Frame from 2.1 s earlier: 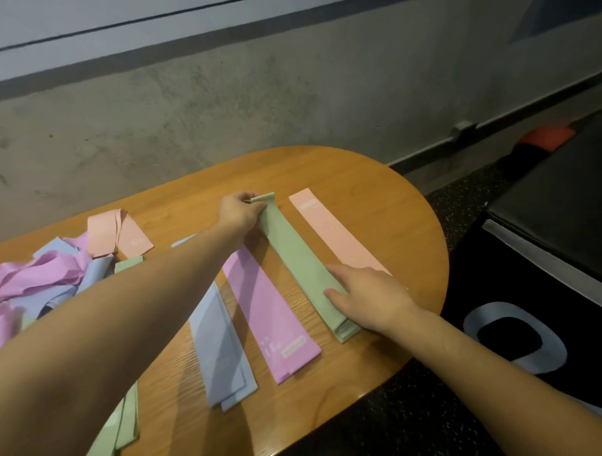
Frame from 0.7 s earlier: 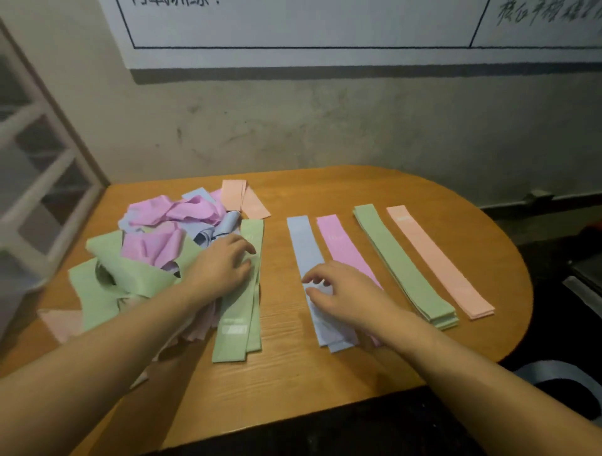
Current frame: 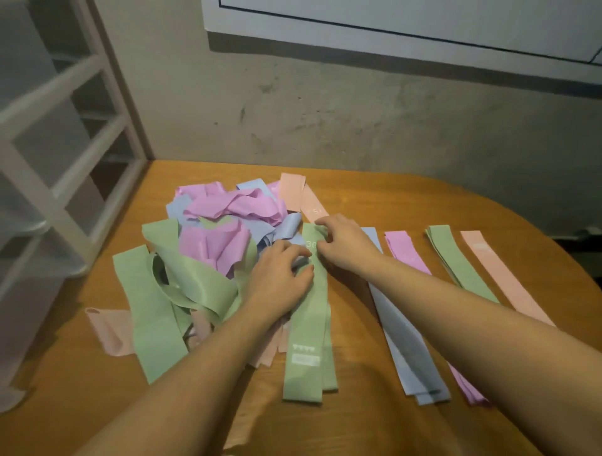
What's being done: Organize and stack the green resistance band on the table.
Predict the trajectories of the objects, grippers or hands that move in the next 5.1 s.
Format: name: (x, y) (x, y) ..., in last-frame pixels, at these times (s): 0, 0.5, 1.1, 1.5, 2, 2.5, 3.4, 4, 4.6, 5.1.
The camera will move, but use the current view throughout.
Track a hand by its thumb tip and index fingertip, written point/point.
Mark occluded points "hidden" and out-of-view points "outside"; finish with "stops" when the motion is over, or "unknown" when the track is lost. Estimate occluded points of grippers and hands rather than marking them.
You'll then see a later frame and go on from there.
green resistance band: (309, 312) (306, 313) (387, 323) outside hidden outside (548, 301) (488, 295) stops
left hand: (310, 263)/(309, 251) (303, 260)/(307, 249) (371, 288)/(371, 297) (510, 394)/(497, 358) outside (562, 254)/(562, 231) (469, 225)/(474, 206) (436, 231)/(446, 217) (434, 237)/(436, 227) (374, 264)/(372, 258)
right hand: (319, 241)/(318, 222) (322, 229)/(316, 216) (412, 236)/(388, 229) (516, 273)/(508, 281) outside outside/(575, 367) (551, 328)/(544, 311) (508, 316)/(499, 297) (498, 332)/(500, 301) (468, 308)/(464, 278)

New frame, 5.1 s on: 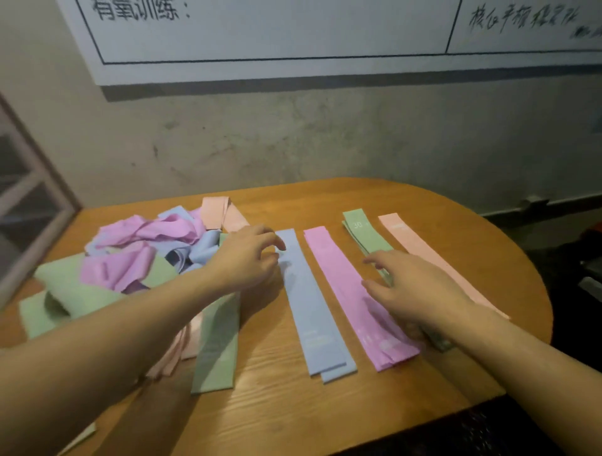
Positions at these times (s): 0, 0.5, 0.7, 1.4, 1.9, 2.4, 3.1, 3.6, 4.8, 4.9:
green resistance band: (85, 293) (140, 337) (147, 319) (143, 321) (154, 325) (166, 324) (176, 320) (259, 278) (409, 261) (406, 261)
pink resistance band: (117, 268) (91, 268) (115, 267) (114, 276) (94, 279) (112, 280) stops
left hand: (274, 257)/(279, 253) (148, 272)/(158, 265) (120, 277)/(125, 269) (131, 296)/(133, 287) (99, 269)/(132, 285) (102, 238)/(159, 247) (140, 214)/(186, 229) (209, 185)/(247, 182) (361, 206)/(356, 197) (365, 208)/(356, 194)
right hand: (360, 277)/(358, 252) (236, 280)/(231, 269) (188, 277)/(183, 267) (149, 283)/(166, 297) (161, 279)/(162, 291) (144, 288)/(154, 279) (185, 288)/(188, 304) (272, 284)/(264, 295) (419, 277)/(424, 243) (416, 277)/(421, 243)

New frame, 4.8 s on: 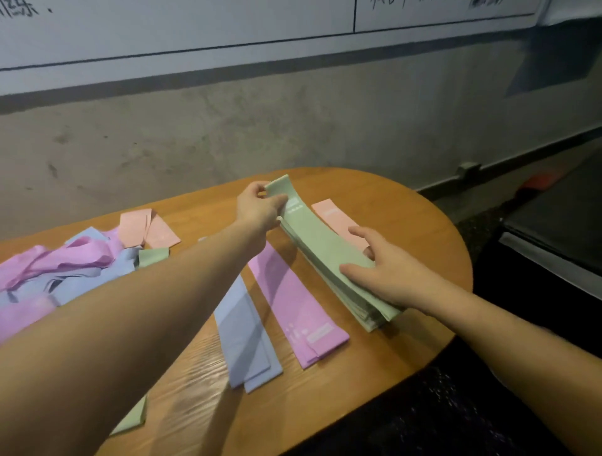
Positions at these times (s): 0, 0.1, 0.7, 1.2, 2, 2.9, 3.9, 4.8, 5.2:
green resistance band: (329, 247) (329, 247) (328, 254) (330, 255) (328, 254) (274, 251) stops
green resistance band: (153, 256) (153, 256) (153, 256) (153, 256) (153, 256) (153, 256) (153, 256) (167, 340) (143, 356)
left hand: (284, 198)/(277, 189) (290, 199)/(279, 186) (291, 210)/(286, 200) (288, 209)/(289, 199) (294, 213)/(287, 200) (189, 270)/(195, 266) (95, 307)/(105, 295) (110, 314)/(125, 308) (101, 312)/(119, 307)
right hand: (339, 262)/(345, 226) (339, 262)/(344, 227) (332, 276)/(337, 246) (335, 285)/(340, 253) (335, 292)/(339, 260) (257, 290)/(253, 265) (139, 296)/(136, 283) (147, 271)/(158, 271) (138, 295)/(139, 289)

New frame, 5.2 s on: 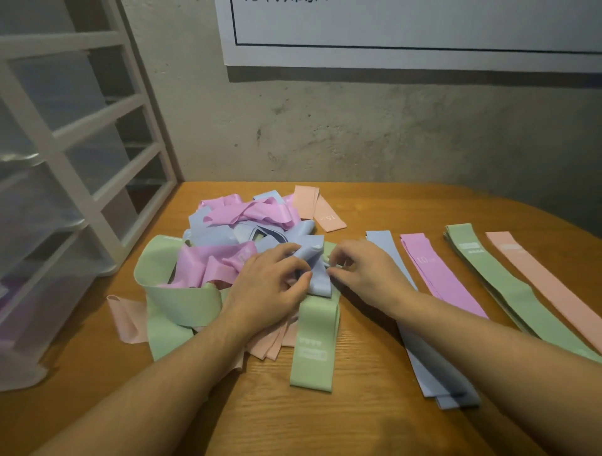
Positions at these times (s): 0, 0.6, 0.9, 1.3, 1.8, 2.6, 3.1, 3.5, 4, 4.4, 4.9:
green resistance band: (319, 324) (342, 299) (380, 282) (372, 308) (397, 310) (488, 347) (478, 281) (514, 279) (567, 281) (553, 287) (526, 279)
left hand: (309, 273)/(310, 272) (354, 248)/(354, 253) (378, 252)/(376, 254) (369, 248)/(387, 231) (397, 295)/(420, 244) (485, 228)/(517, 247) (414, 186)/(440, 179) (449, 204)/(458, 194) (485, 212)/(488, 198) (488, 217)/(500, 213) (478, 211)/(470, 205)
right hand: (327, 267)/(329, 263) (385, 200)/(379, 194) (414, 180)/(413, 172) (418, 217)/(384, 223) (430, 232)/(423, 239) (479, 206)/(468, 196) (487, 255)/(448, 247) (517, 293)/(498, 286) outside/(597, 305) (582, 322)/(591, 297) (571, 322)/(564, 299)

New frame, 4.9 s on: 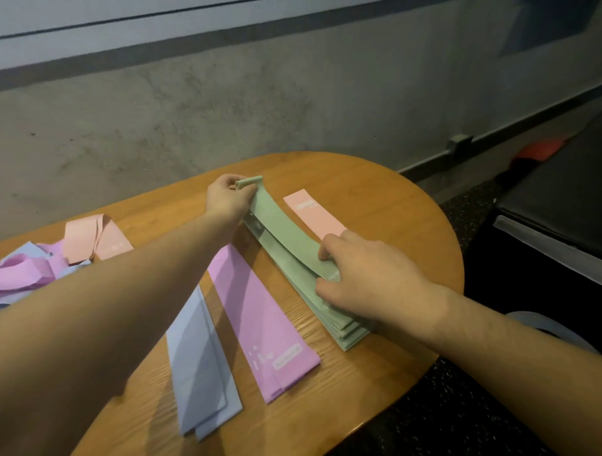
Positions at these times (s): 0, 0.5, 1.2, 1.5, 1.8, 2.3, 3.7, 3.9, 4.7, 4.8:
green resistance band: (293, 241) (295, 253) (296, 259) (292, 255) (296, 257) (299, 262) (305, 266) (308, 266) (295, 254) (295, 254)
left hand: (253, 184)/(248, 180) (255, 193)/(250, 195) (243, 199)/(242, 192) (249, 198)/(250, 192) (243, 217)/(272, 192) (252, 224)/(284, 206) (255, 231)/(283, 211) (268, 223)/(278, 214) (177, 268)/(193, 237) (137, 296)/(149, 266)
right hand: (314, 275)/(317, 250) (310, 291)/(320, 269) (304, 310)/(323, 272) (308, 308)/(307, 263) (313, 312)/(310, 270) (305, 315)/(311, 273) (333, 353)/(318, 278) (346, 341)/(321, 284) (239, 345)/(237, 290) (199, 355)/(196, 308)

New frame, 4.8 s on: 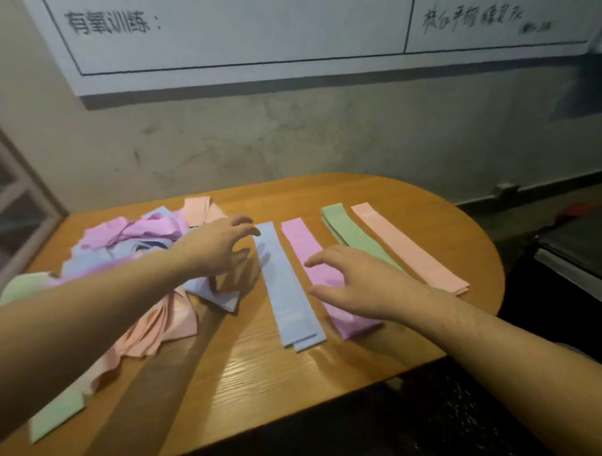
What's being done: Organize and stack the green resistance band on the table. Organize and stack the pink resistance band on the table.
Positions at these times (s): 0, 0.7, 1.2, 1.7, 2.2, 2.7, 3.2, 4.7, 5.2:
green resistance band: (58, 410) (58, 410) (61, 391) (45, 372) (42, 383) (97, 354) (136, 307) (186, 314) (192, 312)
pink resistance band: (89, 266) (89, 266) (89, 266) (89, 266) (89, 266) (89, 266) (89, 266) (101, 285) (81, 290)
left hand: (247, 253)/(255, 235) (23, 324)/(16, 308) (2, 364)/(9, 364) (48, 420)/(53, 404) (37, 432)/(40, 408) (50, 422)/(69, 397) (89, 346)/(78, 312) (77, 305)/(98, 294) (46, 273)/(55, 267)
right hand: (308, 288)/(303, 261) (122, 314)/(112, 308) (78, 354)/(54, 319) (105, 355)/(103, 348) (92, 372)/(94, 363) (117, 340)/(90, 321) (166, 293)/(135, 296) (206, 265)/(200, 264) (213, 256)/(206, 251)

